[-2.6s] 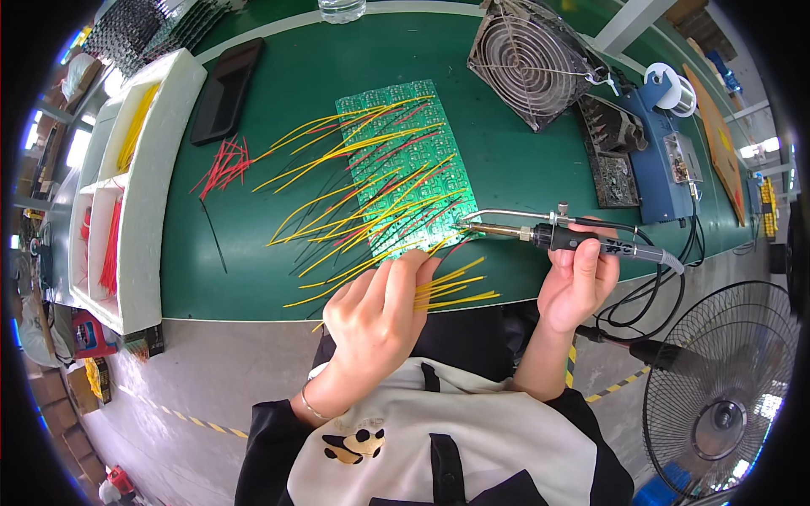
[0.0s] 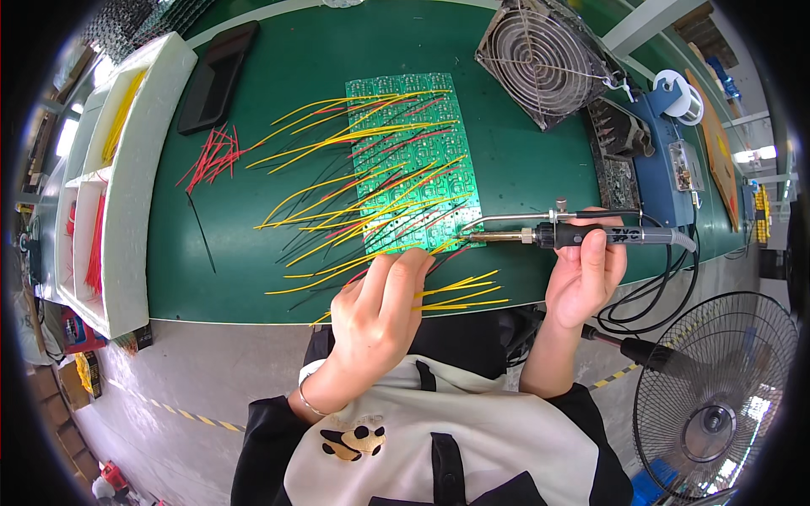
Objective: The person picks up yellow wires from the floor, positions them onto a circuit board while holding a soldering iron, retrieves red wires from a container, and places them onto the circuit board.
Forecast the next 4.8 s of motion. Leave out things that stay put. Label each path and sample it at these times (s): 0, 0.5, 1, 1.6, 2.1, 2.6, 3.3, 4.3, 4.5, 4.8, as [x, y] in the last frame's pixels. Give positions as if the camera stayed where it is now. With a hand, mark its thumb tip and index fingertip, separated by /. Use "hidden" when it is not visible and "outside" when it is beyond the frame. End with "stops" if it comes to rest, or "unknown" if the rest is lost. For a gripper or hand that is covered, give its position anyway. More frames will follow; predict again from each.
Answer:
soldering iron with solder feed tube: [566, 235] [565, 235] [569, 232] [569, 232] [567, 232] [574, 235] [590, 218] stops
bunch of yellow wires: [430, 300] [430, 300] [431, 299] [431, 300] [429, 298] [380, 309] [299, 325] hidden hidden hidden
right hand: [601, 232]/[582, 216] [602, 231]/[581, 217] [602, 230]/[583, 218] [605, 227]/[582, 220] [600, 231]/[582, 215] [614, 238]/[589, 219] [619, 218]/[596, 206] [614, 217]/[593, 207] [616, 218]/[596, 207] [619, 218]/[598, 203]

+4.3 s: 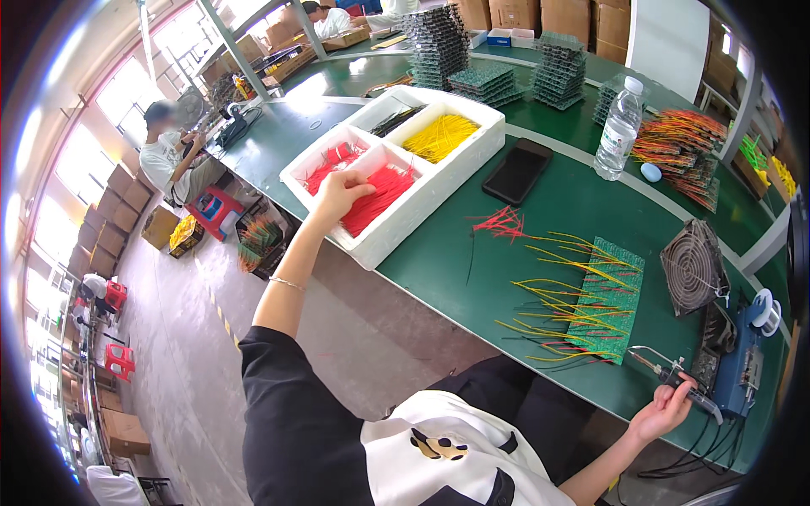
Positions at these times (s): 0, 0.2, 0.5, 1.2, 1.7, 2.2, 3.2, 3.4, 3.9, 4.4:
soldering iron with solder feed tube: [677, 385] [678, 383] [677, 384] [702, 365] [685, 258] [676, 277] [662, 283] [670, 285] [660, 284] [658, 284]
bunch of red wires: hidden [361, 168] [345, 161] [388, 147] [576, 188] [568, 206] stops
left hand: [373, 189]/[370, 186] [362, 174]/[365, 174] [350, 164]/[355, 170] [382, 140]/[396, 149] [583, 208]/[583, 205] [576, 231]/[574, 229] [573, 234]/[569, 233] stops
right hand: [692, 385]/[682, 375] [693, 387]/[684, 376] [694, 388]/[686, 375] [712, 372]/[710, 359] [677, 257]/[680, 247] [674, 276]/[675, 270] [660, 283]/[670, 279] [664, 285]/[678, 282] [654, 287]/[669, 285] [653, 285]/[667, 284]

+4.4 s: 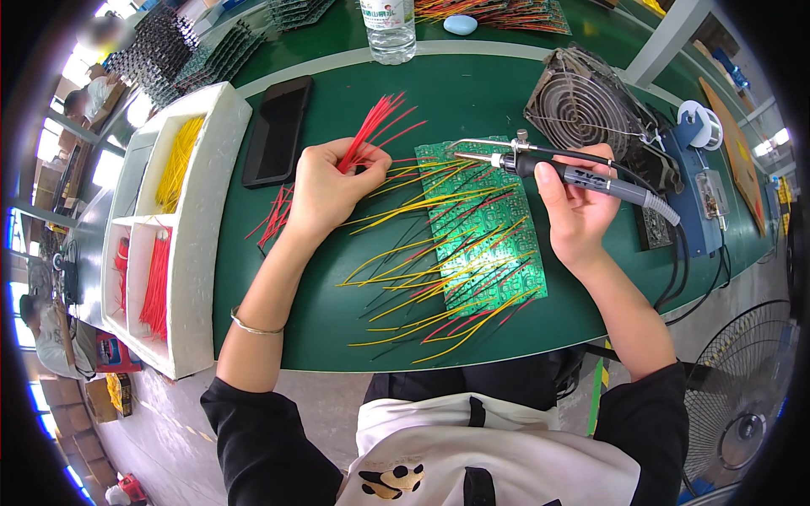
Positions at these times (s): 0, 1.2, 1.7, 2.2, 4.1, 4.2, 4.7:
soldering iron with solder feed tube: [544, 167] [540, 170] [539, 171] [554, 165] [560, 175] stops
bunch of red wires: [358, 142] [362, 145] [362, 145] [363, 145] [388, 154] stops
left hand: [380, 167]/[378, 164] [382, 171]/[378, 167] [382, 172]/[379, 168] [383, 170]/[379, 166] [403, 166]/[396, 170] stops
right hand: [537, 173]/[560, 160] [534, 176]/[554, 161] [534, 175]/[555, 162] [549, 171]/[570, 156] [554, 176]/[576, 171] stops

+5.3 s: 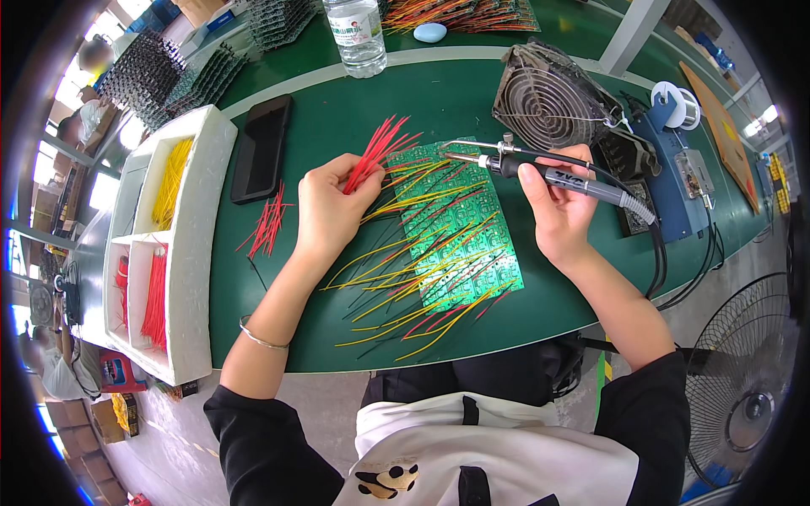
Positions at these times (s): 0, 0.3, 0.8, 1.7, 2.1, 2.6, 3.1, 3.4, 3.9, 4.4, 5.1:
soldering iron with solder feed tube: [526, 170] [525, 172] [519, 172] [530, 164] [553, 166] [555, 169] [544, 169] [547, 169] [548, 169] [549, 169] [546, 174]
bunch of red wires: [363, 166] [363, 166] [363, 165] [366, 167] [352, 146] [361, 145] [406, 153] [396, 152] [388, 142] stops
left hand: [378, 174]/[373, 174] [377, 174]/[374, 173] [377, 174]/[374, 173] [378, 171]/[374, 171] [349, 156]/[350, 152] [380, 155]/[378, 158] [416, 158]/[411, 147] [406, 163]/[400, 152] [403, 162]/[393, 144] stops
right hand: [522, 170]/[544, 163] [519, 172]/[542, 165] [513, 174]/[537, 167] [527, 168]/[549, 160] [549, 169]/[571, 160] [543, 169]/[568, 163] [535, 172]/[557, 165] [539, 171]/[560, 166] [541, 170]/[561, 164] [541, 172]/[563, 164] [537, 175]/[558, 170]

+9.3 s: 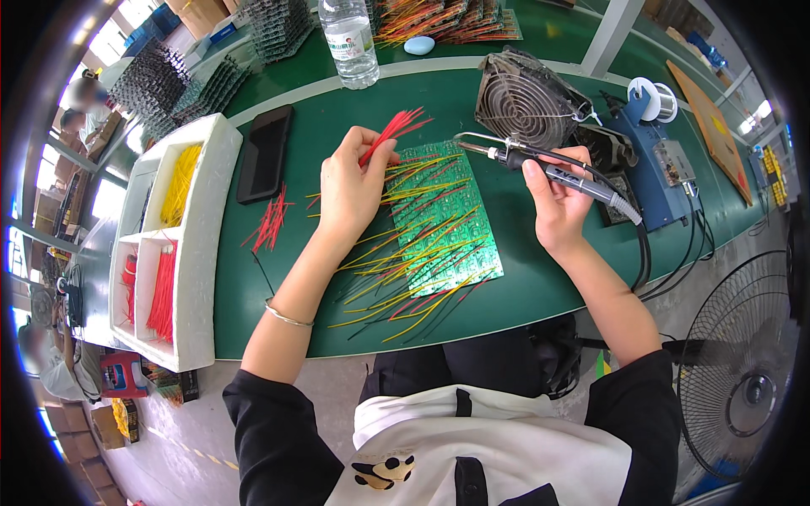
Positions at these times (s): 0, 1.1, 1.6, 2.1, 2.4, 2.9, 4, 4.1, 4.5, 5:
soldering iron with solder feed tube: [532, 164] [548, 171] [549, 170] [541, 170] [542, 170] [543, 171] [540, 170] [541, 171] [539, 174] [536, 175]
bunch of red wires: [380, 142] [396, 147] [395, 142] [393, 148] [393, 150] [387, 147] [395, 152] [397, 153] [398, 154] hidden
left hand: [392, 148]/[381, 148] [415, 163]/[410, 163] [407, 156]/[404, 146] [403, 156]/[401, 149] [405, 158]/[406, 153] [405, 153]/[402, 146] [409, 157]/[403, 150] stops
right hand: [528, 164]/[545, 161] [541, 171]/[561, 164] [539, 171]/[557, 167] [533, 171]/[552, 165] [534, 172]/[552, 165] [535, 173]/[552, 165] [532, 173]/[552, 167] [533, 174]/[552, 167] [529, 175]/[550, 167] [526, 178]/[545, 172]

